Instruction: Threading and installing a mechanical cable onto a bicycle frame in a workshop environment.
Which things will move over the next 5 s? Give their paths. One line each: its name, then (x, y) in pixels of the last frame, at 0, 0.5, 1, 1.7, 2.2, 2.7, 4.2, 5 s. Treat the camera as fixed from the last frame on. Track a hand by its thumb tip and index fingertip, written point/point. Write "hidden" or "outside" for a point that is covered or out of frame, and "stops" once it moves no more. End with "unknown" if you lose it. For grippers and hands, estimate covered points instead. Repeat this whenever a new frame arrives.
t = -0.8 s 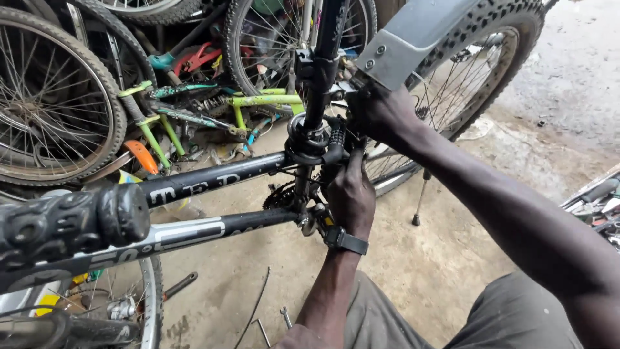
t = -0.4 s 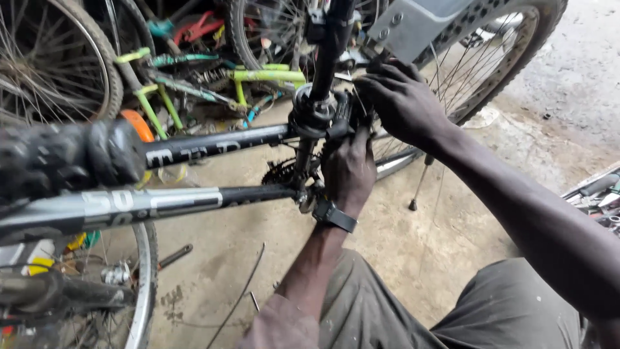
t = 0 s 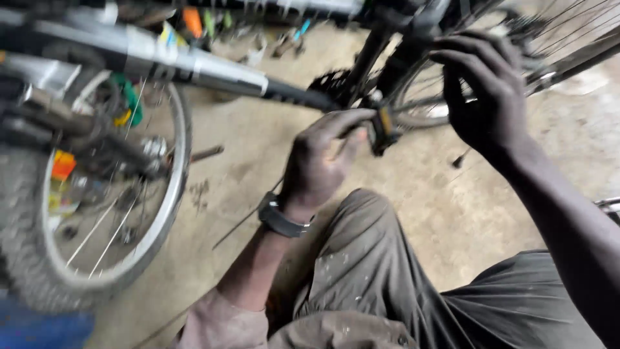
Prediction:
small silver hex key: (276, 204) (272, 211) (290, 189) outside hidden hidden hidden hidden
left hand: (362, 130)/(370, 113) (279, 213)/(274, 215) (297, 199)/(291, 203) outside unknown
right hand: (450, 58)/(431, 57) (281, 197)/(272, 196) (310, 185)/(302, 182) (607, 127)/(581, 115) unknown

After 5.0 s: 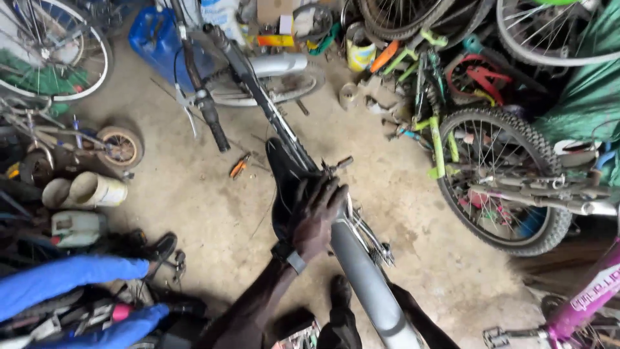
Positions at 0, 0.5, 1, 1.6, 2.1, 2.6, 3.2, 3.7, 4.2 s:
left hand: (330, 215)/(344, 189) (291, 235)/(314, 204) (315, 224)/(306, 194) (311, 203)/(293, 190) (294, 189)/(273, 182) (259, 184)/(241, 188) (339, 197)/(333, 204) (325, 202)/(322, 213) (325, 205)/(329, 209)

